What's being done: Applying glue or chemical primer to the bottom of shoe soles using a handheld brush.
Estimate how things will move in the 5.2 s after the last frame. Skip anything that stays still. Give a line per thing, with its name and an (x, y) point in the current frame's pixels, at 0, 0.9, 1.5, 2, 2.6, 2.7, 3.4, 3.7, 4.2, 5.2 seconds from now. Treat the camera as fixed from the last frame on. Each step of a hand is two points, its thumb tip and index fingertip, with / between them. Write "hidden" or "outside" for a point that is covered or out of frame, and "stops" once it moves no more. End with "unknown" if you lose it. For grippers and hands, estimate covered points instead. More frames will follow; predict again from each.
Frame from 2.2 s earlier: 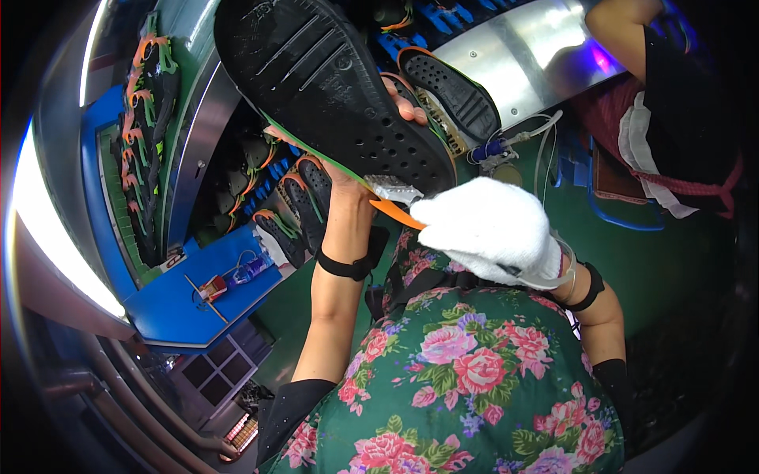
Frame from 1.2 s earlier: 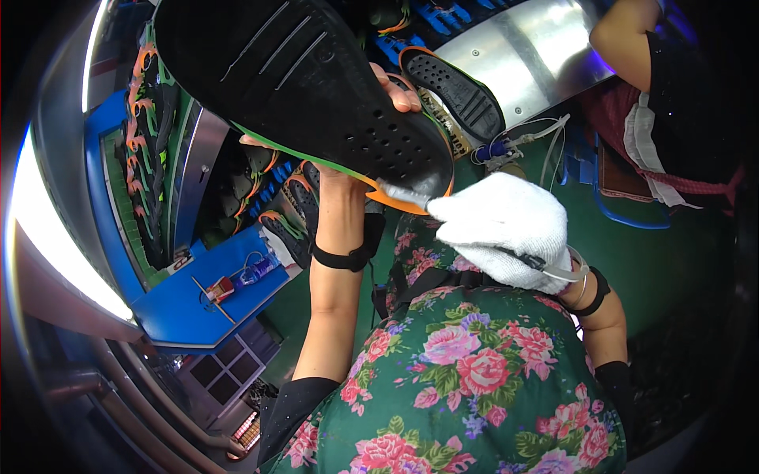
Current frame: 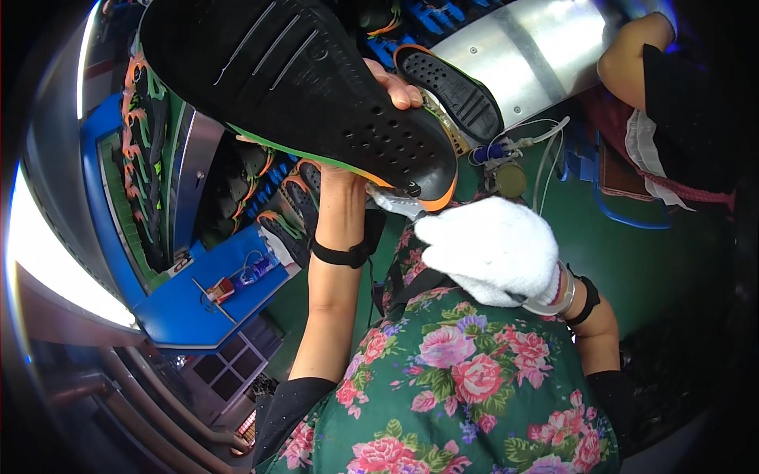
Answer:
glue brush with metal ferrule: (417, 212) (442, 196) (433, 241) (434, 214) (432, 215) (440, 244) (461, 171) (458, 165) (452, 86) (446, 165)
black sole with orange-green trim: (306, 95) (309, 86) (373, 97) (423, 110) (460, 125) (456, 125) (430, 140) (428, 129) (452, 144) (412, 127)
left hand: (304, 115)/(379, 76) (343, 96)/(391, 79) (312, 97)/(420, 75) (309, 79)/(454, 70) (411, 70)/(458, 99) (394, 69)/(466, 101) (370, 149)/(415, 136) (362, 178)/(424, 134) (389, 171)/(463, 141) (365, 151)/(431, 114)
right hand: (447, 257)/(429, 254) (464, 240)/(453, 231) (472, 274)/(458, 262) (464, 251)/(452, 243) (464, 251)/(450, 246) (464, 253)/(454, 245) (488, 210)/(482, 198) (490, 210)/(487, 204) (478, 171)/(449, 158) (479, 210)/(473, 201)

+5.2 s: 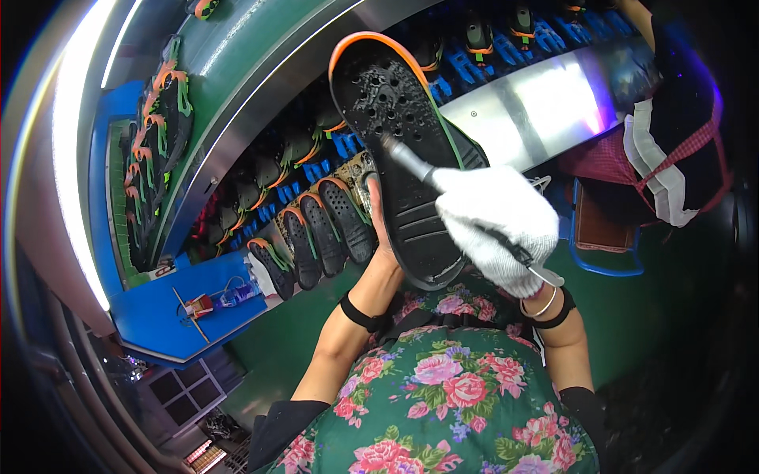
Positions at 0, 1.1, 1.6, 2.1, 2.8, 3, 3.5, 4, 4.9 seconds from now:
glue brush with metal ferrule: (429, 175) (438, 215) (422, 268) (426, 265) (416, 258) (416, 273) (450, 137) (441, 252) (458, 206)
black sole with orange-green trim: (403, 164) (385, 143) (390, 146) (411, 152) (437, 139) (419, 144) (436, 167) (381, 131) (196, 100)
left hand: (362, 180)/(419, 154) (343, 151)/(432, 111) (328, 158)/(435, 120) (335, 147)/(435, 125) (367, 134)/(422, 129) (368, 135)/(426, 126) (377, 165)/(438, 153) (322, 152)/(394, 121) (204, 139)/(168, 160)
right hand: (454, 214)/(449, 201) (454, 265)/(446, 254) (444, 297)/(435, 287) (459, 295)/(447, 285) (449, 290)/(431, 280) (444, 289)/(435, 276) (474, 185)/(448, 170) (461, 254)/(455, 245) (478, 203)/(473, 190)

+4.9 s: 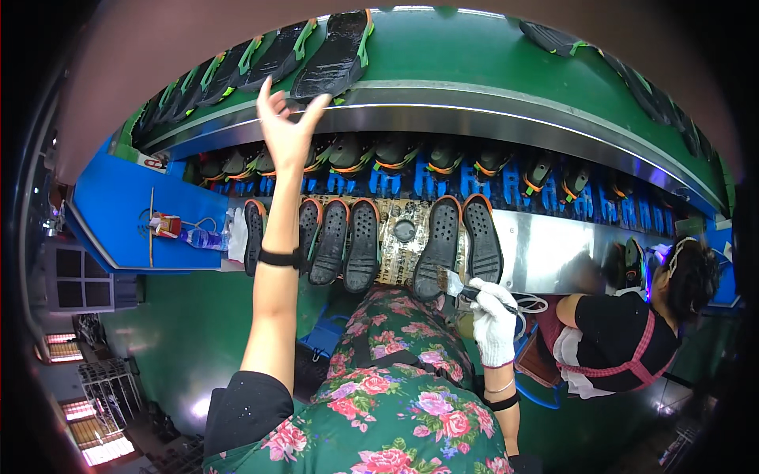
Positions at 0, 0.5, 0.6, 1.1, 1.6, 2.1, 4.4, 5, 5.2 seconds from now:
glue brush with metal ferrule: (467, 292) (484, 287) (489, 285) (489, 274) (481, 273) (471, 282) stops
black sole with orange-green trim: (308, 231) (308, 231) (308, 231) (308, 231) (308, 231) (297, 243) (221, 230) (261, 219) (287, 230)
left hand: (324, 97)/(269, 80) (352, 76)/(284, 49) (312, 103)/(269, 85) (278, 300)/(281, 301) (286, 267)/(298, 267) (287, 258)/(302, 256) (224, 270)/(257, 260) (258, 251)/(272, 246) (282, 255)/(292, 256)
right hand: (483, 297)/(484, 286) (503, 294)/(503, 282) (506, 292)/(506, 283) (505, 277)/(501, 266) (494, 279)/(487, 266) (486, 287)/(477, 276) (481, 282)/(474, 269) (482, 283)/(473, 273) (486, 283)/(478, 274)

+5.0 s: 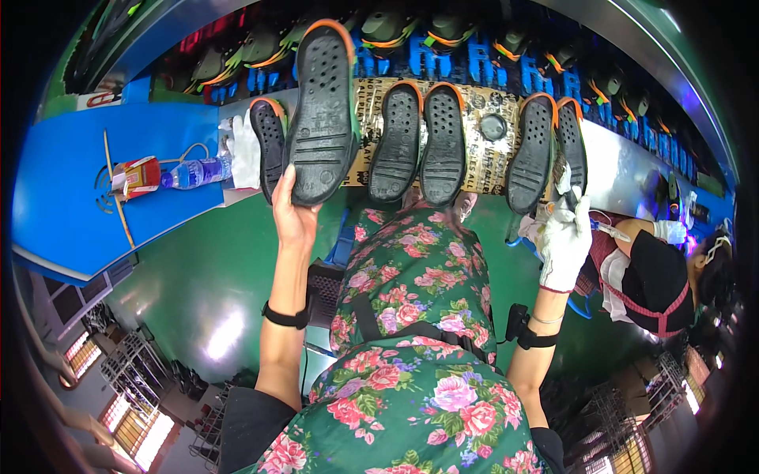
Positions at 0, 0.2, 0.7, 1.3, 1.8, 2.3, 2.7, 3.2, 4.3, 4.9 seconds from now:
glue brush with metal ferrule: (568, 196) (571, 197) (570, 193) (572, 197) (575, 201) (572, 208) (572, 207) (564, 205) (537, 222) (552, 241)
black sole with orange-green trim: (269, 147) (269, 147) (269, 147) (280, 146) (352, 139) (453, 150) (455, 161) (281, 139) (282, 158) (282, 158)
black sole with orange-green trim: (323, 114) (341, 130) (364, 134) stops
left hand: (282, 169)/(300, 158) (310, 167)/(322, 165) (283, 192)/(295, 191) (262, 185)/(276, 176) (290, 203)/(304, 179) (352, 224)/(374, 178) (359, 232)/(376, 184) (268, 181)/(274, 167) (267, 211)/(277, 210) (489, 192)/(485, 189)
right hand: (586, 202)/(577, 189) (590, 204)/(581, 191) (586, 202)/(579, 189) (588, 208)/(584, 195) (593, 210)/(587, 197) (586, 216)/(579, 203) (586, 215)/(581, 202) (578, 213)/(571, 200) (544, 235)/(544, 220) (559, 250)/(562, 241)

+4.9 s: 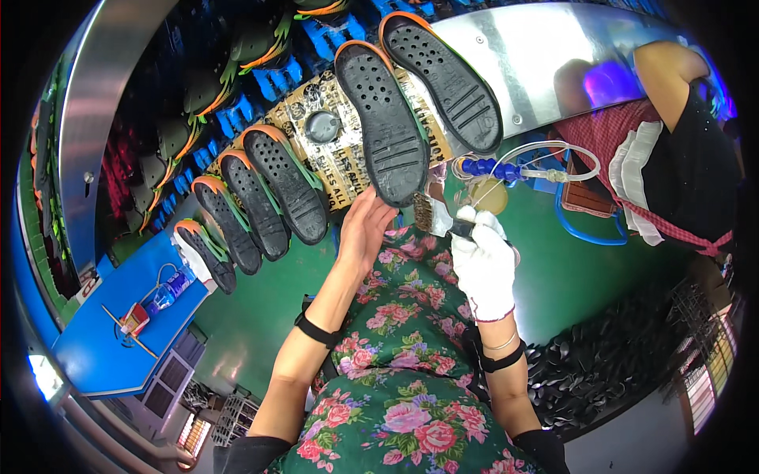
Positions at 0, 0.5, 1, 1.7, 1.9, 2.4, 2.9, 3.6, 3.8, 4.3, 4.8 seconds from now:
glue brush with metal ferrule: (459, 228) (457, 216) (436, 194) (440, 175) (437, 178) (445, 172) (435, 172) (413, 194) (409, 198) (416, 213) (428, 204)
black sole with orange-green trim: (228, 224) (228, 224) (228, 224) (228, 224) (228, 224) (228, 224) (220, 234) (172, 322) (157, 347) (141, 386) (178, 385)
black sole with orange-green trim: (287, 185) (287, 185) (287, 185) (265, 191) (260, 194) (277, 224) stops
left hand: (368, 194)/(376, 186) (374, 192)/(381, 175) (382, 190)/(393, 181) (305, 229)/(313, 217) (308, 233)/(312, 215) (296, 260)/(303, 249) (240, 262)/(245, 245) (211, 352)/(211, 302) (201, 377)/(200, 315) (183, 405)/(180, 332) (171, 356)/(175, 327)
right hand: (479, 232)/(477, 220) (481, 223)/(480, 208) (459, 199)/(457, 186) (451, 177)/(448, 161) (448, 179)/(445, 164) (461, 169)/(448, 159) (452, 167)/(432, 158) (434, 187)/(417, 177) (436, 195)/(418, 184) (448, 209)/(424, 196) (461, 201)/(440, 186)

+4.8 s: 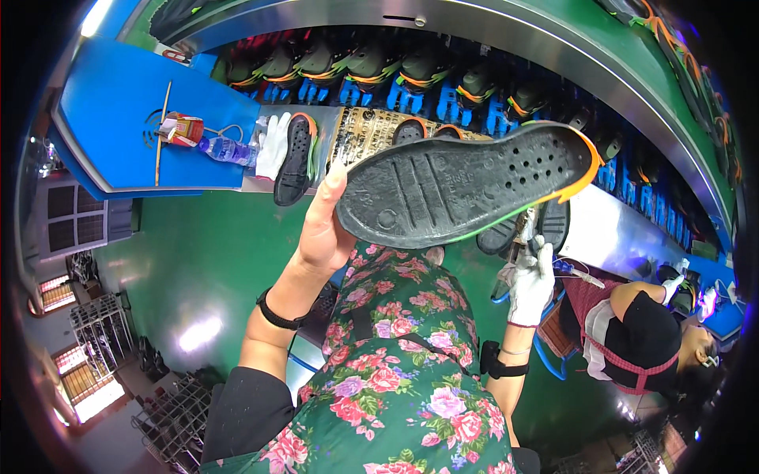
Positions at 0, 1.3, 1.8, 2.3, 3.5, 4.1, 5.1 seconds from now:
black sole with orange-green trim: (463, 187) outside outside outside stops
black sole with orange-green trim: (409, 134) (409, 134) (409, 134) (414, 165) outside (673, 43) hidden
left hand: (320, 171)/(372, 158) outside outside (409, 215)/(396, 152) outside (629, 37)/(629, 21) (451, 185)/(427, 139)
right hand: (552, 250)/(543, 238) (531, 246)/(530, 236) (533, 253)/(534, 243) (534, 251)/(533, 241) (540, 260)/(539, 247) (539, 255)/(546, 246) (547, 250)/(547, 237)

